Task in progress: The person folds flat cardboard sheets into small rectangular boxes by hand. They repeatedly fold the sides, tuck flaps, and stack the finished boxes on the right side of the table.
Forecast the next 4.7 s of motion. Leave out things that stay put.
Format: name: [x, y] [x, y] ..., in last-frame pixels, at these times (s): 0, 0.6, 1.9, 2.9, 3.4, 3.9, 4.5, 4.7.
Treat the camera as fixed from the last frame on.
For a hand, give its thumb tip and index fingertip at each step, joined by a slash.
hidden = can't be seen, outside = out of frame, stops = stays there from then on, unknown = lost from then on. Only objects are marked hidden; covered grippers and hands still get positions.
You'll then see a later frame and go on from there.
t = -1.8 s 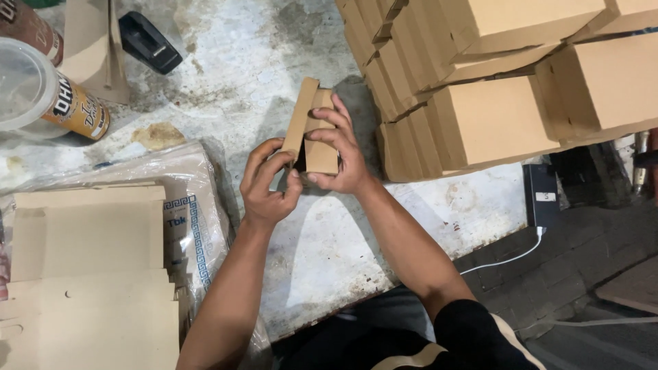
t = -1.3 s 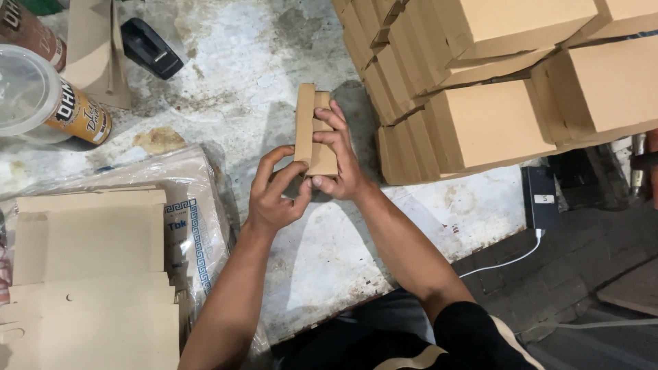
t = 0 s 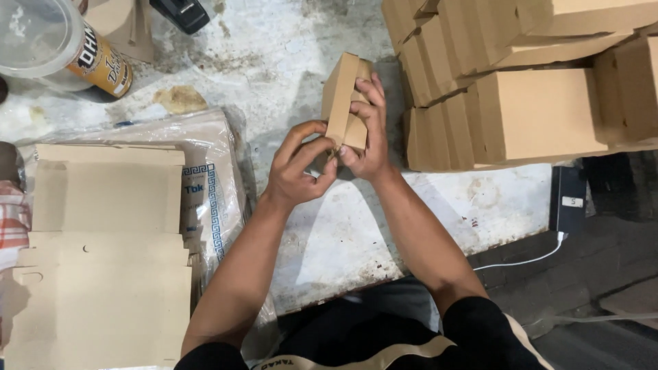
small brown cardboard box: [347, 103] [342, 101] [315, 92] [572, 104] stops
die-cut cardboard box blank with round hole: [107, 250] [107, 250] [107, 250] [107, 250] [107, 250] [110, 252] [171, 171] [287, 134]
left hand: [334, 155]/[334, 143] [342, 147]/[338, 120] [330, 143]/[335, 136] [530, 166]/[522, 172] [254, 218]/[209, 186] [186, 273]/[173, 255] [248, 249]/[239, 241] [324, 168]/[317, 168]
right hand: [336, 149]/[348, 109] [357, 145]/[351, 85] [373, 147]/[345, 87] [315, 137]/[310, 133] [314, 137]/[308, 134] [313, 145]/[308, 138] [320, 127]/[306, 142] [362, 88]/[332, 97]

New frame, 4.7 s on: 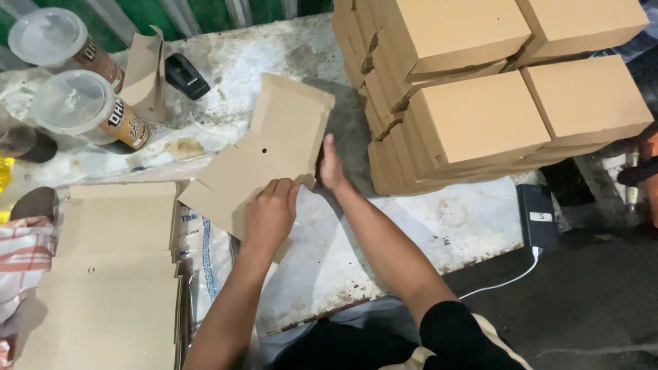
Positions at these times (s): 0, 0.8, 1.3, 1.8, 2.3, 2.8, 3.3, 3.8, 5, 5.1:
die-cut cardboard box blank with round hole: [267, 164] [270, 153] [270, 152] [285, 136] [281, 139] [286, 129] [295, 123] [280, 119] [266, 121] [263, 129]
left hand: [294, 188]/[290, 190] [323, 189]/[310, 186] [321, 186]/[312, 183] [328, 210]/[325, 184] [326, 206]/[325, 186] [315, 200]/[319, 188] [304, 208]/[313, 184] [294, 174]/[295, 172] [298, 170]/[295, 163] [294, 166]/[295, 160]
right hand: [322, 122]/[306, 134] [293, 141]/[295, 142] [295, 142]/[295, 143] [323, 127]/[326, 135] [311, 133]/[311, 139] [326, 125]/[329, 133] [337, 117]/[341, 129] [306, 144]/[311, 125] [314, 135]/[320, 123] [303, 142]/[313, 126]

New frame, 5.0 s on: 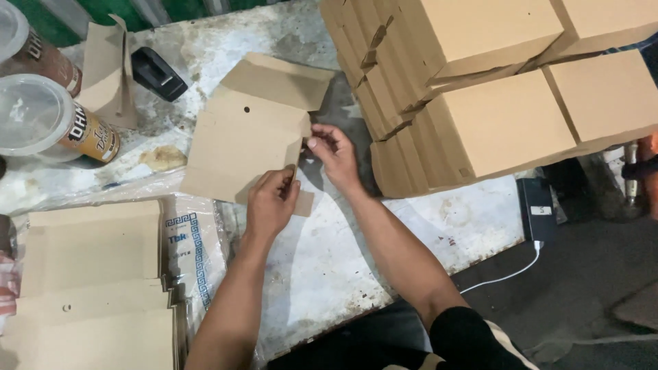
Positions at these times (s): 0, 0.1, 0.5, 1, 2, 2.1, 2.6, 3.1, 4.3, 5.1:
die-cut cardboard box blank with round hole: [257, 128] [254, 138] [251, 124] [255, 112] [232, 109] [232, 105] [243, 123] [272, 114] [277, 97] [273, 105]
left hand: [296, 182]/[292, 174] [291, 177]/[292, 170] [306, 187]/[299, 163] [293, 180]/[294, 181] [286, 171]/[282, 159] [284, 170]/[282, 159] [282, 174]/[288, 165] [253, 162]/[232, 152] [280, 169]/[268, 159] [286, 170]/[275, 166]
right hand: [310, 140]/[315, 127] [299, 150]/[307, 130] [301, 149]/[304, 137] [310, 145]/[307, 135] [291, 168]/[295, 156] [292, 171]/[294, 159] [286, 180]/[292, 172] [325, 152]/[328, 137] [288, 169]/[291, 165] [290, 164]/[283, 160]

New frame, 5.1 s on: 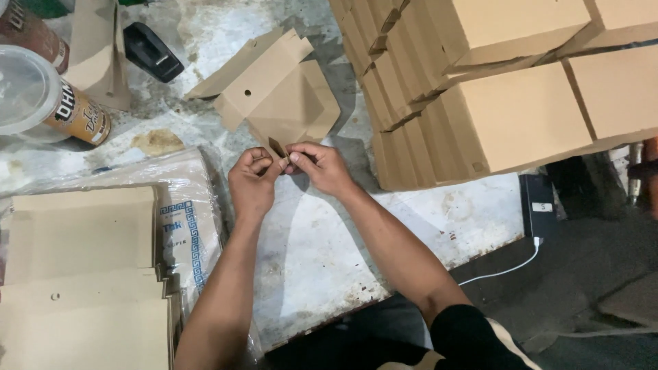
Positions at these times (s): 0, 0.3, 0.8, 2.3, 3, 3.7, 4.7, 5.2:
die-cut cardboard box blank with round hole: [273, 92] [269, 92] [271, 90] [231, 119] [231, 161] [245, 203] [278, 191] [305, 174]
left hand: [287, 161]/[275, 156] [281, 160]/[270, 156] [281, 160]/[282, 155] [271, 161]/[266, 151] [285, 161]/[290, 163] [283, 165]/[279, 162] [276, 172]/[248, 166] [243, 158]/[225, 126]
right hand: [291, 154]/[283, 150] [290, 156]/[283, 152] [290, 156]/[289, 148] [274, 195]/[268, 168] [298, 160]/[304, 160] [297, 156]/[293, 156] [306, 155]/[296, 138] [330, 141]/[331, 125]

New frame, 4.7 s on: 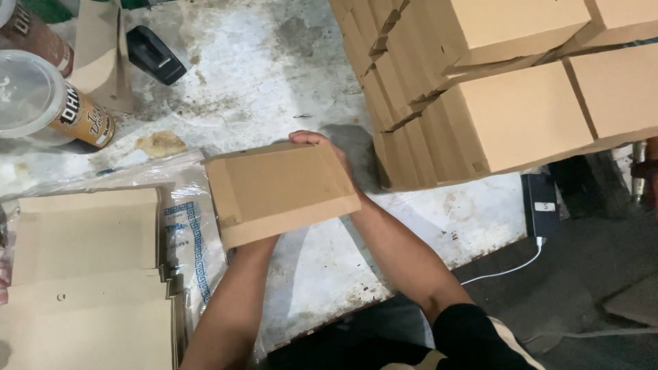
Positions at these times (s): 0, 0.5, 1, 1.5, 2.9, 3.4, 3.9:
die-cut cardboard box blank with round hole: [280, 191] [307, 174] [275, 141] [303, 119] [322, 136] [324, 133] [316, 135]
left hand: [277, 173]/[250, 166] [245, 159]/[227, 127] [256, 172]/[195, 153] [276, 166]/[288, 162] [297, 163]/[291, 166] [301, 165]/[305, 161] [278, 162]/[284, 145]
right hand: [307, 155]/[298, 138] [332, 141]/[333, 125] [312, 165]/[318, 144] [320, 147]/[326, 137] [321, 149]/[322, 158] [332, 148]/[332, 151] [332, 152]/[332, 151]

